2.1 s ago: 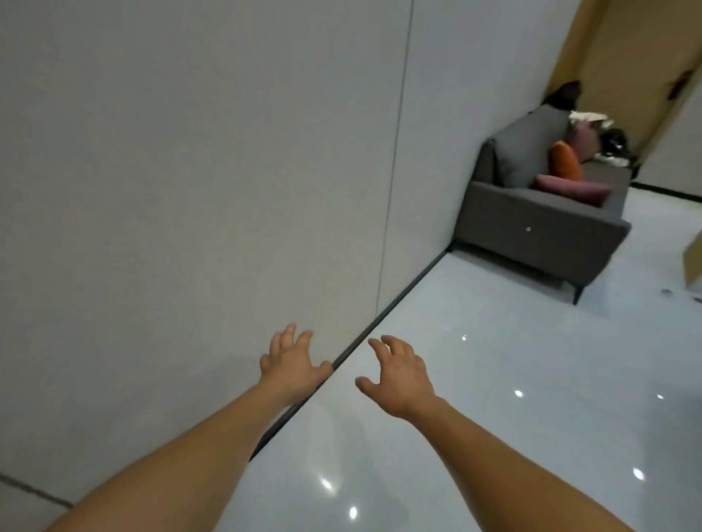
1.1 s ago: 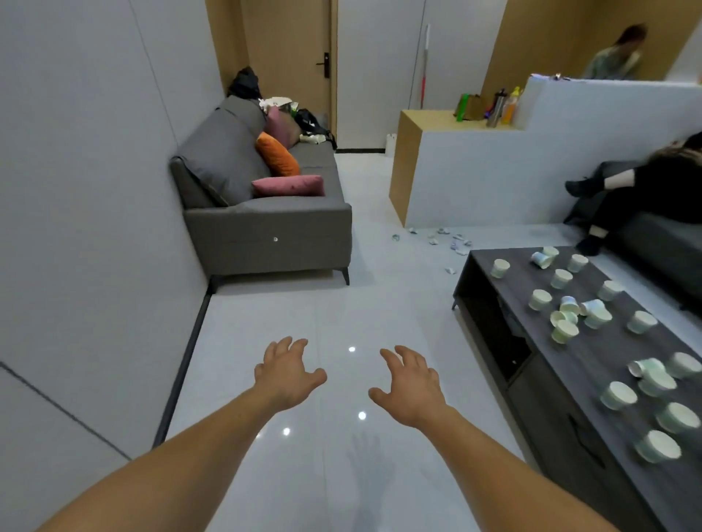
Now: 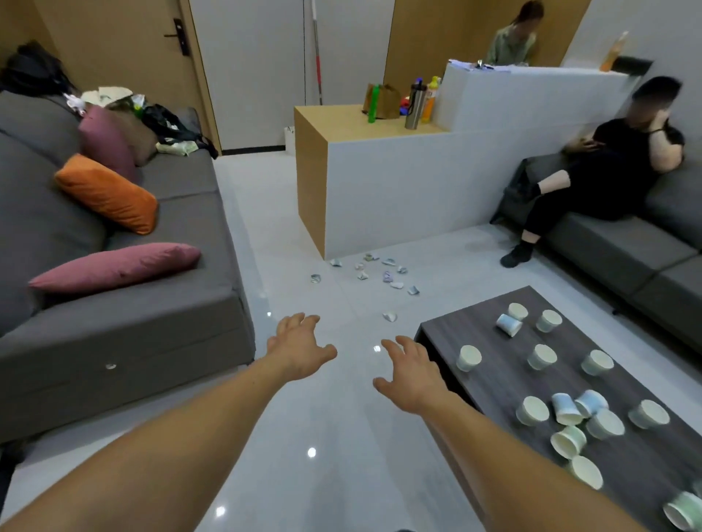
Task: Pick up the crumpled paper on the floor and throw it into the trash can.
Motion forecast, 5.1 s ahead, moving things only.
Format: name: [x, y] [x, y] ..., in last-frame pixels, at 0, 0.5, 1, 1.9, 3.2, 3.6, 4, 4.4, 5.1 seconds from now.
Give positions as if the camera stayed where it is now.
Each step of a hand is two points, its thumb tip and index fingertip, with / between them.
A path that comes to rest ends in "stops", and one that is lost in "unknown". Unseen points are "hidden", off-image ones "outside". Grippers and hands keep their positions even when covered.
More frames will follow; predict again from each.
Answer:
crumpled white and blue paper cup: [389, 317] [389, 317] [389, 317] [389, 317] [377, 301] [402, 248] [421, 204] [449, 198] [508, 349]
crumpled blue paper cup: [414, 291] [414, 291] [414, 291] [414, 291] [406, 300] [417, 247] [437, 204] [458, 199] [471, 344]
left hand: [331, 345]/[313, 313] [366, 241]/[352, 226] [379, 211]/[370, 205] [392, 267]/[387, 265] [381, 290]/[380, 289] [403, 237]/[404, 235] [422, 191]/[425, 192] [447, 180]/[454, 182] [497, 304]/[514, 317]
right hand: [375, 375]/[386, 337] [396, 260]/[402, 241] [400, 231]/[407, 221] [399, 287]/[403, 283] [405, 299]/[406, 296] [414, 247]/[417, 242] [433, 202]/[439, 200] [451, 195]/[466, 195] [462, 325]/[493, 349]

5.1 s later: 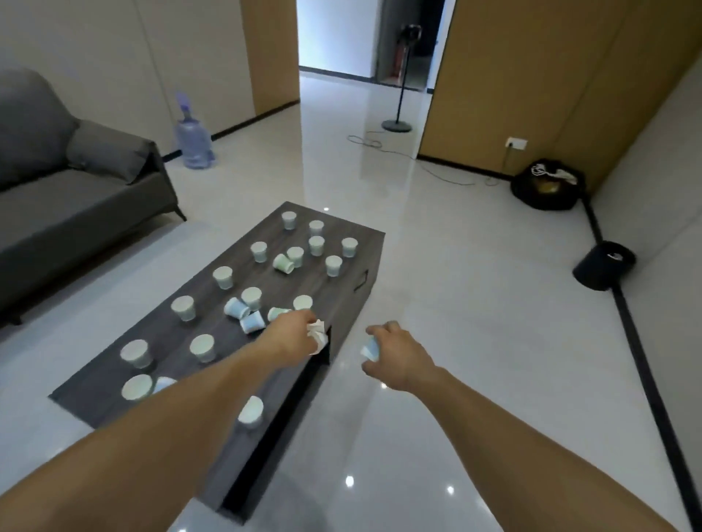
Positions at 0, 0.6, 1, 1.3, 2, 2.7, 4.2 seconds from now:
crumpled white and blue paper cup: [317, 336] [466, 262] [534, 240] [575, 225] [616, 190] [668, 177] [617, 239]
crumpled blue paper cup: [371, 349] [517, 251] [586, 224] [633, 207] [667, 168] outside [636, 232]
left hand: [312, 339]/[313, 323] [470, 256]/[465, 249] [538, 235]/[535, 229] [578, 219]/[575, 214] [620, 187]/[616, 185] [673, 174]/[668, 173] [615, 247]/[610, 247]
right hand: [362, 362]/[367, 328] [500, 279]/[511, 265] [563, 254]/[574, 244] [604, 236]/[613, 227] [644, 201]/[651, 196] [686, 184]/[690, 180] [620, 255]/[624, 254]

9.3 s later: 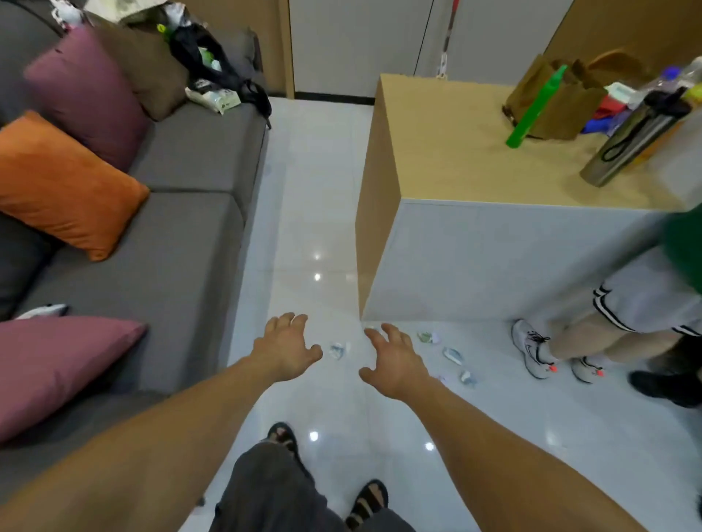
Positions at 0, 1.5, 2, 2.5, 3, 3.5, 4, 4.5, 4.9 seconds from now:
crumpled blue and white paper cup: [338, 351] [335, 346] [322, 358] [304, 300] [249, 306] outside hidden hidden hidden
crumpled blue and white paper cup: [374, 332] [374, 332] [368, 339] [337, 307] [287, 282] [112, 489] outside hidden hidden
left hand: [319, 342]/[301, 311] [339, 346]/[334, 342] [327, 358]/[320, 350] [310, 300]/[301, 290] [262, 303]/[238, 293] outside unknown
right hand: [361, 367]/[368, 326] [329, 357]/[332, 339] [366, 345]/[367, 336] [334, 313]/[335, 299] [286, 292]/[275, 271] [130, 492]/[73, 481] outside unknown

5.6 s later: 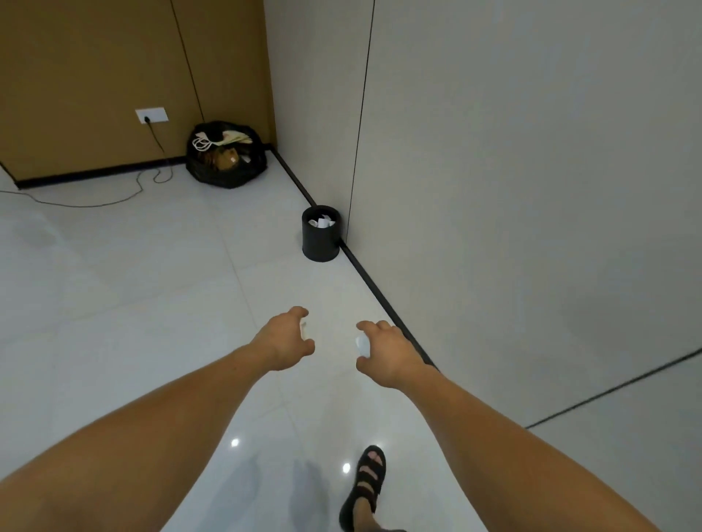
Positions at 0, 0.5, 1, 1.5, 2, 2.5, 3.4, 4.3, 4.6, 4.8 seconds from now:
crumpled blue and white paper cup: [304, 328] [307, 226] [290, 168] [300, 142] [309, 159] hidden hidden hidden hidden hidden
crumpled blue and white paper cup: [363, 344] [346, 233] [320, 178] [326, 150] [322, 163] [318, 215] hidden hidden hidden hidden
left hand: [311, 340]/[301, 308] [314, 232]/[303, 215] [295, 172]/[289, 162] [305, 144]/[297, 138] [314, 158]/[309, 158] [319, 219]/[314, 210] [279, 159]/[262, 153] [253, 250]/[226, 271] [275, 339]/[261, 386] [283, 431]/[277, 506]
right hand: [362, 355]/[360, 320] [345, 240]/[341, 219] [317, 182]/[319, 171] [323, 151]/[325, 145] [322, 166]/[323, 160] [318, 217]/[319, 210] [293, 161]/[286, 153] [252, 236]/[216, 236] [250, 316]/[204, 332] [247, 404]/[193, 446]

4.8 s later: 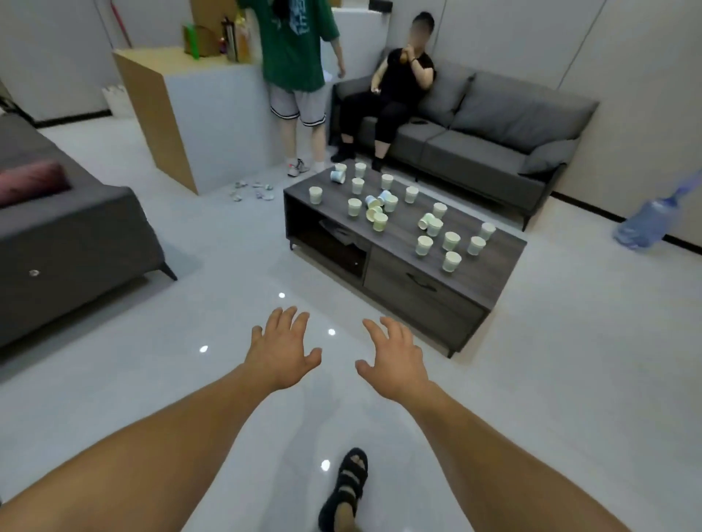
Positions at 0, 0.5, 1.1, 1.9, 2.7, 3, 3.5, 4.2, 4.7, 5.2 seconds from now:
crumpled white paper: [269, 197] [269, 197] [269, 197] [269, 197] [269, 197] [269, 197] [269, 197] [253, 183] [243, 195] [242, 177]
crumpled purple paper: [259, 194] [259, 194] [259, 194] [259, 194] [259, 194] [259, 194] [259, 194] [259, 194] [259, 194] [260, 180]
left hand: [319, 345]/[303, 309] [274, 228]/[256, 208] [240, 152]/[228, 140] [219, 114]/[208, 108] [229, 105]/[225, 103] [244, 124]/[241, 125] [253, 183]/[250, 184] [252, 174]/[254, 178] [239, 192]/[244, 193] [242, 174]/[240, 176]
right hand: [357, 358]/[369, 317] [305, 232]/[307, 205] [266, 156]/[268, 140] [238, 120]/[236, 109] [243, 118]/[244, 115] [255, 133]/[255, 132] [265, 192]/[268, 188] [253, 182]/[254, 182] [259, 196]/[255, 192] [260, 178]/[259, 176]

